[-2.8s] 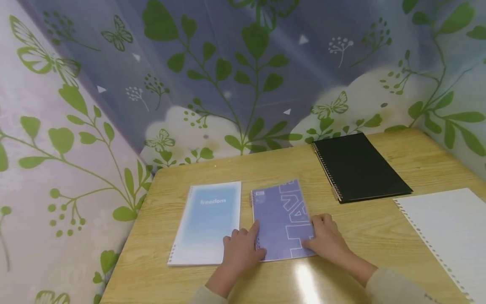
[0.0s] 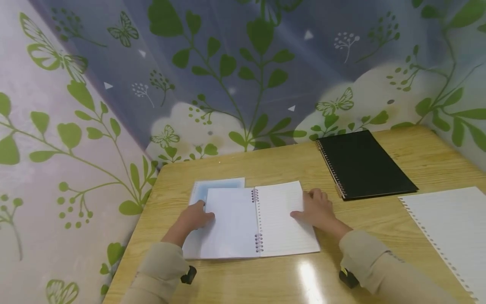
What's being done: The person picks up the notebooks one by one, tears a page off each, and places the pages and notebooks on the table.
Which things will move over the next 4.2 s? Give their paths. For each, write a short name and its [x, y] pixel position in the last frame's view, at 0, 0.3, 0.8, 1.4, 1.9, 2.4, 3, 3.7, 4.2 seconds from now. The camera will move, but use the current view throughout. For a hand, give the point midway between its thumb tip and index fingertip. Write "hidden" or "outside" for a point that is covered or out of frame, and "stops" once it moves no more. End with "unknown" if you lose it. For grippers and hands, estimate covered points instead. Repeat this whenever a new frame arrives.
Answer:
left hand: [211, 206] [215, 211] [216, 213] [217, 210] [221, 206] [250, 196] [253, 196] unknown
right hand: [296, 199] [296, 199] [295, 199] [295, 192] [295, 188] [293, 188] [296, 193] stops

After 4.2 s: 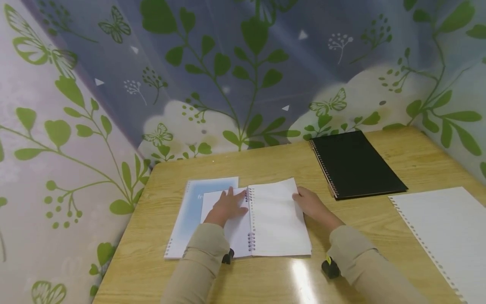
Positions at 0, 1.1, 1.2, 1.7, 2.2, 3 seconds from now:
right hand: [292, 193] [301, 232] [302, 232] [305, 232] [306, 232] [308, 224]

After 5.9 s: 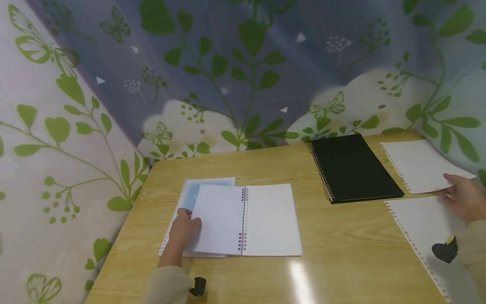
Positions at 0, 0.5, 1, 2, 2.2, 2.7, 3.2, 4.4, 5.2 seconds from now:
purple spiral notebook: [244, 220] [245, 218] [245, 217] [267, 223] [267, 221] [267, 216] [271, 215] [268, 219] [265, 217]
left hand: [196, 214] [197, 204] [210, 200] [249, 200] [254, 203] [263, 215] [262, 209] [263, 218] [309, 179]

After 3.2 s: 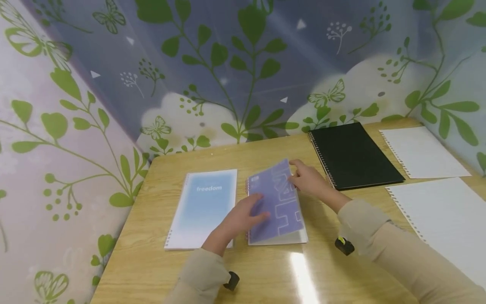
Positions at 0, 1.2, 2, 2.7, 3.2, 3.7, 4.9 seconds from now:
black spiral notebook: [355, 155] [355, 155] [353, 156] [352, 156] [353, 149] [351, 171] [352, 219]
left hand: [266, 201] [266, 209] [310, 169] [332, 173] [330, 170] [323, 199] [327, 246]
right hand: [287, 167] [290, 188] [381, 163] [380, 166] unknown

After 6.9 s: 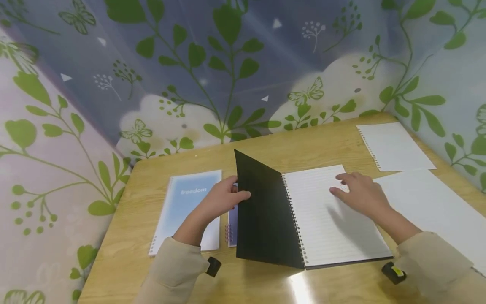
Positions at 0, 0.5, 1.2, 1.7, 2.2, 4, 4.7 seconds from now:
large white perforated page: [333, 216] [333, 216] [328, 212] [330, 209] stops
left hand: [244, 181] [229, 205] [273, 199] unknown

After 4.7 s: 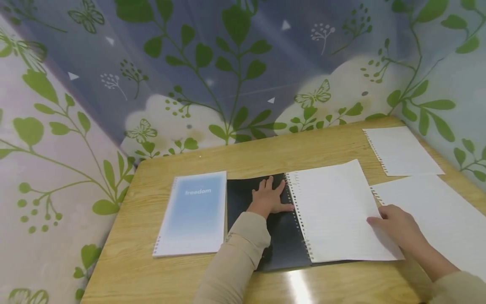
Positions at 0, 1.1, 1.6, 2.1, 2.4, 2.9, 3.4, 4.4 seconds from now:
large white perforated page: [342, 213] [352, 212] [346, 200] [314, 175] [296, 161] [288, 154] stops
right hand: [368, 218] [372, 204] [363, 180] [359, 175] [339, 177] [319, 161] [313, 163] unknown

